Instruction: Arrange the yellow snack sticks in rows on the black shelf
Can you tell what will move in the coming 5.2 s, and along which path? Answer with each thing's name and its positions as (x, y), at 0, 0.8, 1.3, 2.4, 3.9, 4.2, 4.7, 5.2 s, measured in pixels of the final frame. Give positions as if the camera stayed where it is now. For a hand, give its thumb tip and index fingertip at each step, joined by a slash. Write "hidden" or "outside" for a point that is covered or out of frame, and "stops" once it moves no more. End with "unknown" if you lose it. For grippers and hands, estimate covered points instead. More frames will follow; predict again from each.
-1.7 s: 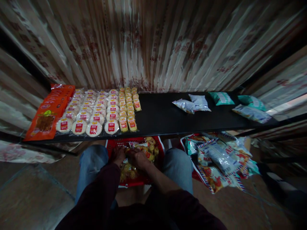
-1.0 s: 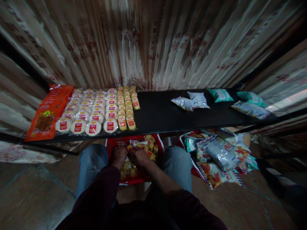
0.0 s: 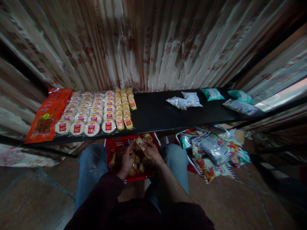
left hand: (133, 154)/(134, 146) (133, 149)/(133, 146) (136, 154)/(136, 145) (141, 147)/(139, 142) (142, 146)/(142, 143) (140, 145)/(139, 143) (140, 146)/(139, 145) (142, 146)/(139, 142)
right hand: (142, 143)/(142, 142) (141, 148)/(137, 145) (144, 145)/(145, 141) (147, 143)/(147, 140) (149, 142)/(148, 140) (150, 142)/(149, 140) (150, 143)/(148, 141) (149, 144)/(146, 142)

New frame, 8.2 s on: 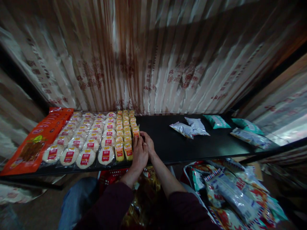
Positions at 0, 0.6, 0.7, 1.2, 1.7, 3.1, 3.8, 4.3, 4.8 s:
left hand: (145, 144)/(142, 137) (144, 141)/(141, 135) (144, 141)/(141, 135) (144, 140)/(139, 135) (143, 141)/(140, 136) (145, 144)/(141, 137) (151, 178)/(153, 168) (141, 203)/(144, 203) (125, 188)/(126, 183)
right hand: (141, 138)/(139, 133) (142, 129)/(140, 127) (143, 129)/(139, 127) (143, 128)/(137, 125) (144, 126)/(139, 123) (145, 126)/(139, 125) (145, 153)/(141, 151) (138, 182)/(131, 179) (130, 189)/(125, 183)

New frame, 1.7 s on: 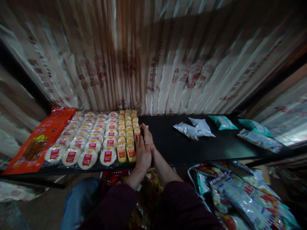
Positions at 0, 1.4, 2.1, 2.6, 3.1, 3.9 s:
left hand: (146, 142)/(142, 136) (147, 145)/(143, 138) (154, 181)/(156, 170) (143, 206)/(146, 206) (127, 189)/(128, 184) (128, 191)/(127, 183)
right hand: (147, 126)/(141, 123) (147, 127)/(141, 125) (147, 154)/(144, 152) (140, 184)/(133, 181) (131, 190)/(126, 185) (133, 185)/(128, 177)

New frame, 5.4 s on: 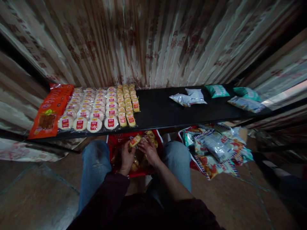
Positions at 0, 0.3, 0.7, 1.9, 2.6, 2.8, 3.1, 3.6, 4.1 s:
yellow snack packet with red label: (135, 141) (138, 141) (142, 142) (141, 141) (138, 142) (137, 143) (138, 143) (138, 143) (141, 143)
left hand: (134, 148)/(131, 142) (135, 149)/(132, 142) (140, 150)/(137, 144) (139, 148)/(138, 143) (137, 147)/(138, 147) (137, 148)/(137, 147) (137, 149)/(137, 147) (137, 148)/(136, 146) (141, 150)/(138, 146)
right hand: (143, 141)/(144, 138) (142, 144)/(143, 142) (144, 145)/(144, 144) (148, 144)/(145, 143) (147, 145)/(145, 145) (146, 145)/(143, 145) (145, 146)/(142, 146) (143, 147)/(142, 145) (144, 147)/(142, 149)

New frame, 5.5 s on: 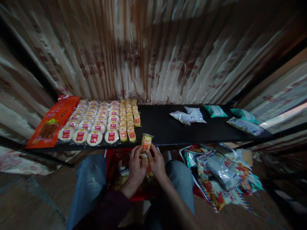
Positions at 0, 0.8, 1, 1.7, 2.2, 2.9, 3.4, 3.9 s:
yellow snack packet with red label: (146, 143) (144, 129) (144, 128) (140, 124) (139, 125) stops
left hand: (144, 158)/(144, 147) (144, 147)/(145, 134) (144, 145)/(144, 133) (146, 134)/(144, 128) unknown
right hand: (147, 150)/(147, 142) (146, 134)/(144, 129) (146, 133)/(144, 128) (143, 130)/(141, 125) (143, 132)/(141, 127) (144, 131)/(142, 124) (142, 128)/(140, 121) (146, 116)/(142, 115)

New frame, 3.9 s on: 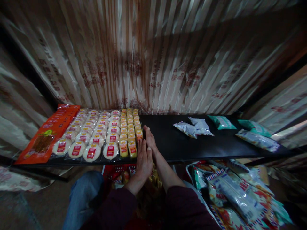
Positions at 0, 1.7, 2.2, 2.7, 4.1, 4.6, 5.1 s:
yellow snack packet with red label: hidden hidden hidden (126, 178) (132, 189) (130, 194) (130, 188)
right hand: (147, 128)/(143, 126) (131, 178)/(129, 177) (131, 178)/(132, 180) (135, 174)/(132, 175) (138, 196)/(135, 183) (138, 199)/(136, 185) (136, 196)/(136, 187)

